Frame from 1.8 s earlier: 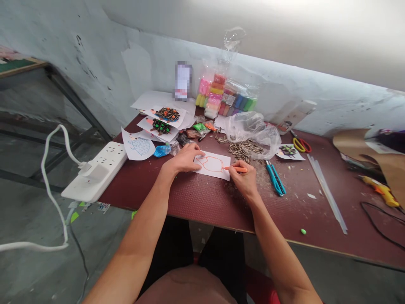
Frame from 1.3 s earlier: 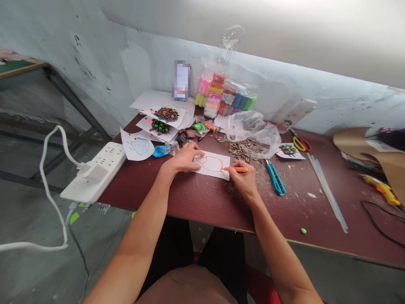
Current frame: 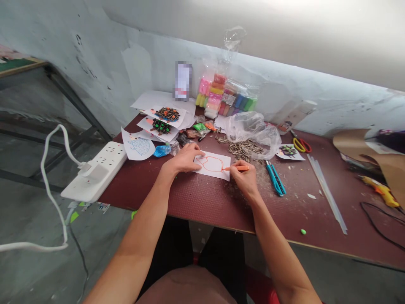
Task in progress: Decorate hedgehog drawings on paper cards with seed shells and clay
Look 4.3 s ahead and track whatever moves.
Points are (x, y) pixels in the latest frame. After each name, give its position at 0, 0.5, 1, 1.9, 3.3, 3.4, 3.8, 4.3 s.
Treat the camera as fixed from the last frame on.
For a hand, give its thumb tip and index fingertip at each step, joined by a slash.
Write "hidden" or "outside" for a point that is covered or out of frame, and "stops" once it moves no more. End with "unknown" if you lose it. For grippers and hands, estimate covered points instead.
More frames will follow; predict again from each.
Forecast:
orange marker pen: (237, 168) (239, 168) (239, 166) (237, 162) (242, 161) (241, 158) (242, 161) (227, 156)
left hand: (197, 167)/(205, 157) (198, 167)/(205, 158) (199, 166)/(204, 157) (190, 148)/(200, 147) (196, 152)/(205, 150) (200, 156)/(208, 149) (207, 175)/(211, 154) (209, 173)/(210, 152)
right hand: (233, 168)/(232, 172) (234, 167)/(233, 170) (237, 160)/(237, 169) (239, 169)/(235, 165) (241, 163)/(240, 159) (239, 161)/(236, 160) (236, 158)/(235, 154) (220, 154)/(218, 159)

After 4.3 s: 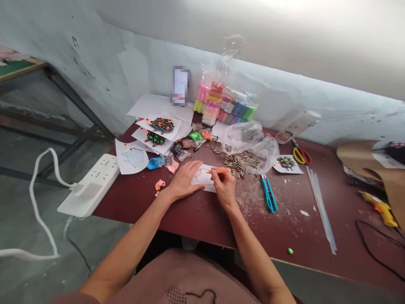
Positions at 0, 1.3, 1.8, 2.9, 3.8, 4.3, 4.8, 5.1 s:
orange marker pen: (219, 171) (210, 175) (210, 175) (213, 174) stops

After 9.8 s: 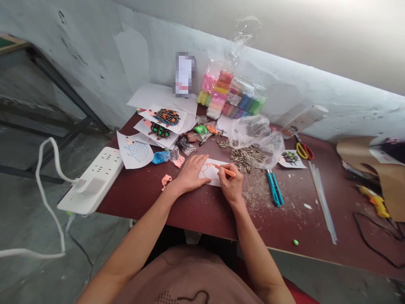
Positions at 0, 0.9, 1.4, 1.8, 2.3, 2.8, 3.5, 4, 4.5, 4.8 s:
orange marker pen: (226, 171) (225, 170) (225, 171) (232, 170) (227, 170) (227, 170) (229, 171) (229, 171) (235, 171) (233, 171)
right hand: (221, 168)/(220, 171) (221, 168)/(219, 171) (221, 168)/(219, 172) (227, 167)/(226, 172) (222, 168)/(221, 170) (224, 169)/(222, 172) (225, 168)/(223, 171) (225, 168)/(223, 172) (231, 168)/(229, 172) (228, 168)/(226, 172)

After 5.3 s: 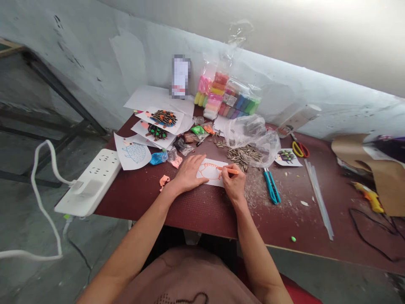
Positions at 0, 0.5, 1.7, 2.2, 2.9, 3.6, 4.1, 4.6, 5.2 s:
orange marker pen: (228, 170) (223, 170) (220, 170) (222, 170) (225, 170) stops
right hand: (225, 168)/(223, 172) (219, 168)/(217, 172) (216, 169)/(214, 172) (217, 168)/(216, 171) (220, 168)/(218, 172) (220, 168)/(218, 173) (224, 168)/(222, 172) (221, 169)/(220, 172) (221, 169)/(220, 174)

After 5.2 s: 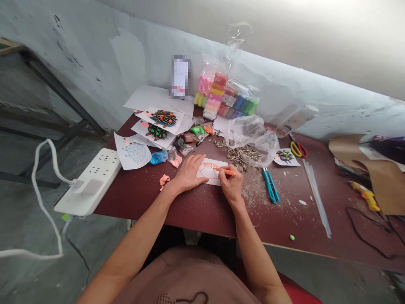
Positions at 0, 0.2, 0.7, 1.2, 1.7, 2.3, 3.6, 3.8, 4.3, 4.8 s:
right hand: (221, 168)/(219, 173) (222, 168)/(220, 173) (222, 168)/(221, 172) (223, 169)/(221, 173) (229, 168)/(227, 172) stops

